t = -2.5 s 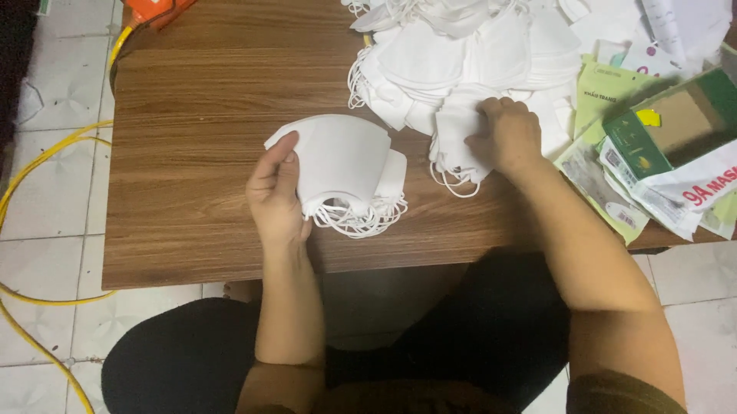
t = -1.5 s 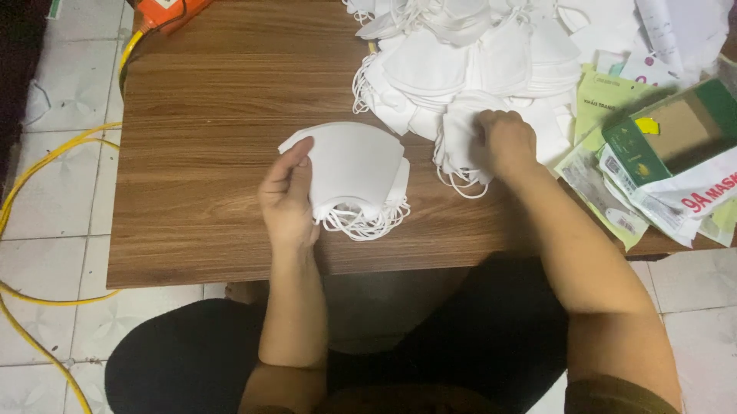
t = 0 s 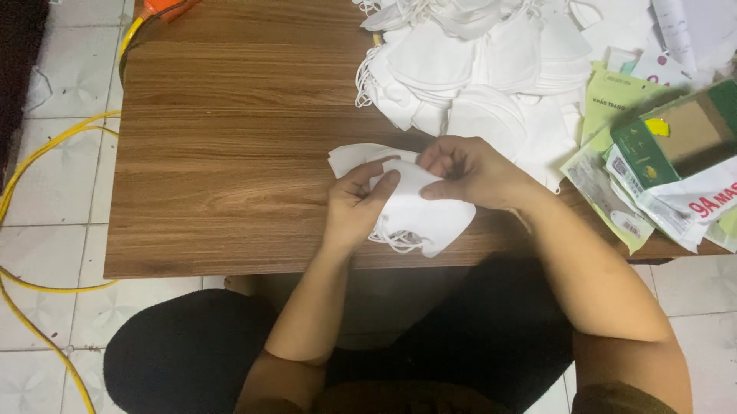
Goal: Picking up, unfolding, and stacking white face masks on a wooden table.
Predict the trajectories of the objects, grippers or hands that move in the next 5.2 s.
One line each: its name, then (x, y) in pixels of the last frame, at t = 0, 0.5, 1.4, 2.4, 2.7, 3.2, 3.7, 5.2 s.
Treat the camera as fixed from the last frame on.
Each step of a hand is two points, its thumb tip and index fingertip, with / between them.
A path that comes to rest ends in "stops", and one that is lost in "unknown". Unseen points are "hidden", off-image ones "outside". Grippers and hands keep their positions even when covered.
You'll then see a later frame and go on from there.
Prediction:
stack of white face masks: (397, 207) (394, 189) (373, 179) (393, 199) (393, 199) (392, 196) (364, 176) (396, 204)
white face mask: (424, 207) (398, 186) hidden hidden hidden hidden hidden hidden
white face mask: hidden (469, 132) (467, 136) (416, 196) (414, 200) (403, 191) hidden hidden
white face mask: hidden hidden hidden (486, 118) (486, 118) (486, 118) (472, 130) (418, 207)
left hand: (398, 175)/(389, 168) (360, 158)/(363, 153) (331, 153)/(335, 150) (368, 167)/(375, 163) (376, 167)/(381, 160) (366, 163)/(374, 154) (316, 152)/(321, 144) (385, 174)/(389, 162)
right hand: (422, 198)/(422, 173) (455, 137)/(459, 119) (489, 137)/(488, 117) (423, 163)/(423, 163) (417, 167)/(418, 170) (423, 153)/(420, 154) (473, 139)/(481, 111) (407, 182)/(408, 178)

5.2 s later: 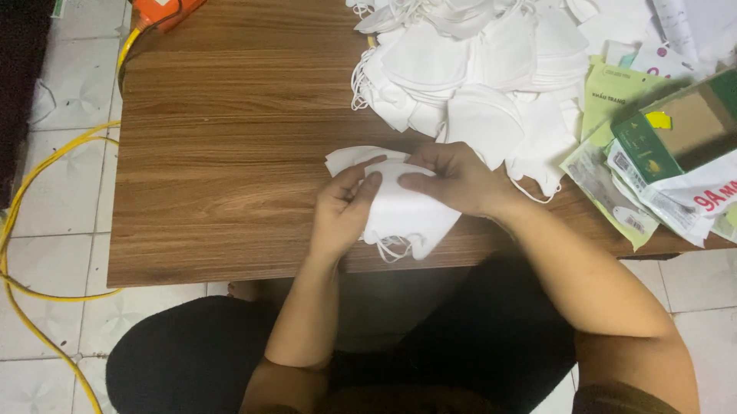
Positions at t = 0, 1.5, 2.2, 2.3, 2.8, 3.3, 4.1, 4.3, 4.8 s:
stack of white face masks: (391, 205) (387, 197) (393, 201) (391, 195) (382, 189) (379, 189) (375, 189) (376, 188) (368, 184)
white face mask: (481, 120) (407, 195) (404, 200) (398, 193) hidden hidden hidden hidden hidden
white face mask: hidden (479, 117) (479, 117) (479, 117) (467, 128) (466, 127) (466, 132) (466, 135) (477, 157)
left hand: (379, 175)/(384, 163) (361, 167)/(366, 156) (369, 173)/(370, 158) (361, 171)/(363, 156) (342, 165)/(346, 155) (338, 163)/(342, 151) (342, 170)/(347, 155) (345, 170)/(348, 159) (352, 170)/(355, 155)
right hand: (402, 182)/(404, 179) (410, 170)/(414, 165) (403, 175)/(405, 173) (416, 155)/(414, 154) (478, 131)/(488, 103) (476, 132)/(489, 105) (479, 132)/(485, 120) (480, 122)/(488, 114) (489, 135)/(494, 110)

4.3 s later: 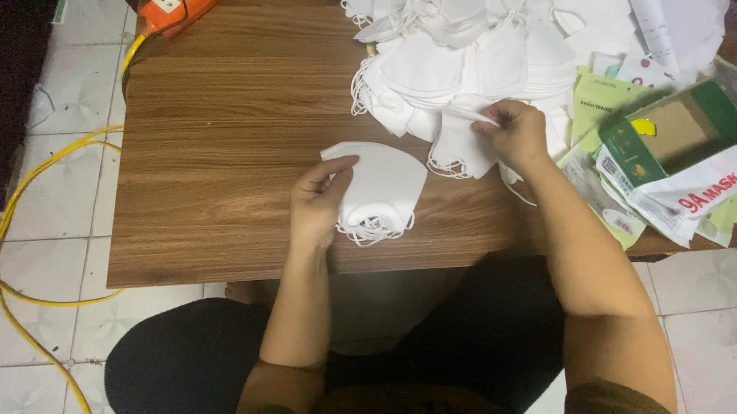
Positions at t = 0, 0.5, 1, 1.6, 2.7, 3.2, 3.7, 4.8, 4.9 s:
stack of white face masks: (378, 189) (370, 184) (392, 201) (383, 192) (378, 192) (384, 195) (386, 187) (382, 191) (380, 191)
white face mask: (465, 138) (476, 158) (415, 200) (390, 190) hidden hidden hidden hidden hidden
white face mask: hidden hidden (479, 120) (465, 133) (417, 185) (408, 189) (395, 182) hidden hidden
white face mask: hidden hidden hidden hidden (476, 117) (476, 117) (476, 117) (465, 139) (455, 164)
left hand: (348, 170)/(351, 160) (355, 170)/(358, 156) (372, 176)/(374, 173) (350, 164)/(354, 161) (356, 161)/(362, 159) (370, 165)/(372, 163) (352, 165)/(357, 160) stops
right hand: (478, 126)/(486, 118) (487, 137)/(493, 113) (410, 181)/(412, 166) (480, 140)/(488, 114) (414, 159)/(418, 159) (403, 163)/(409, 166) (440, 129)/(439, 124) (486, 103)/(485, 98) (460, 118)/(460, 115)

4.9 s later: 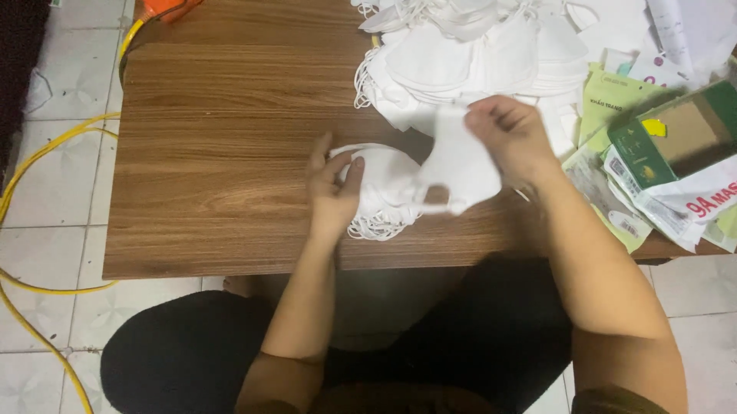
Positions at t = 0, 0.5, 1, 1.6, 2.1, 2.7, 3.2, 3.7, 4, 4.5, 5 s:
white face mask: (461, 163) (410, 192) (411, 195) (391, 184) hidden hidden hidden hidden hidden hidden hidden
white face mask: hidden (485, 121) (485, 121) (470, 131) (460, 139) (413, 192) (411, 193) (404, 188) (403, 188) hidden hidden
white face mask: hidden hidden hidden hidden hidden (485, 121) (485, 121) (476, 126) (468, 121) (416, 190) (390, 174)
left hand: (360, 163)/(359, 157) (368, 165)/(374, 160) (380, 172)/(381, 166) (350, 161)/(357, 160) (354, 163)/(363, 160) (367, 168)/(370, 161) (371, 170)/(372, 161) (366, 168)/(369, 164) (367, 167)/(369, 160) (371, 170)/(373, 162) (351, 164)/(349, 151)
right hand: (467, 116)/(467, 113) (406, 165)/(403, 160) (404, 165)/(404, 161) (484, 131)/(494, 110) (470, 118)/(479, 109) (413, 171)/(414, 165) (408, 171)/(409, 164) (486, 125)/(501, 98) (495, 98)/(498, 95) (421, 166)/(422, 163) (427, 132)/(420, 135)

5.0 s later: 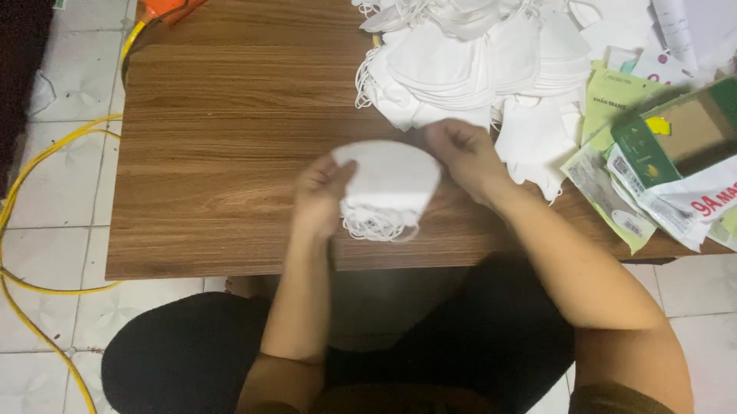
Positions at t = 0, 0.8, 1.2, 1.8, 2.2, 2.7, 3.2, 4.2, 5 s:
stack of white face masks: (383, 184) (322, 155) (321, 158) (364, 174) (381, 177) (420, 211) (441, 223) (377, 166) (417, 198)
small pile of white face masks: (364, 152) (391, 140) (382, 133) stops
white face mask: (533, 136) (533, 136) (533, 136) (531, 128) (543, 106) (473, 209) (470, 220) (397, 160) hidden
white face mask: hidden hidden hidden hidden (546, 151) (546, 151) (546, 151) (486, 162) (430, 189)
left hand: (350, 165)/(348, 153) (283, 155)/(286, 139) (285, 157)/(287, 139) (320, 159)/(318, 146) (348, 167)/(349, 150) (422, 187)/(419, 172) (429, 194)/(427, 178) (339, 153)/(330, 135) (408, 178)/(406, 156)
right hand: (426, 133)/(419, 136) (367, 174)/(357, 154) (483, 112)/(477, 108) (499, 159)/(494, 146) (574, 83)/(577, 64) (456, 188)/(456, 179) (439, 190)/(441, 185) (505, 154)/(517, 138) (457, 195)/(434, 178)

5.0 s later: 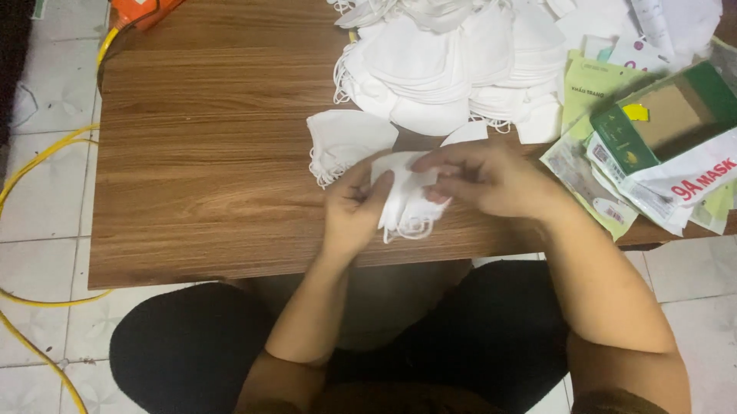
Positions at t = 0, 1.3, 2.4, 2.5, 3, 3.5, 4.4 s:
stack of white face masks: (405, 195) (409, 216) (374, 180) (376, 178) (404, 197) (407, 190) (396, 186)
white face mask: (465, 136) (441, 226) (382, 176) hidden hidden hidden hidden
white face mask: hidden (475, 134) (463, 164) (463, 169) (411, 186) (412, 183) hidden
left hand: (395, 176)/(392, 154) (394, 185)/(398, 171) (341, 159)/(337, 141) (341, 163)/(338, 146) (392, 175)/(386, 151) (382, 168)/(382, 152) (379, 170)/(371, 151)
right hand: (444, 191)/(420, 176) (414, 194)/(423, 181) (468, 149)/(484, 131) (474, 146)/(481, 135) (412, 180)/(424, 175) (431, 165)/(431, 159) (431, 147)/(424, 142)

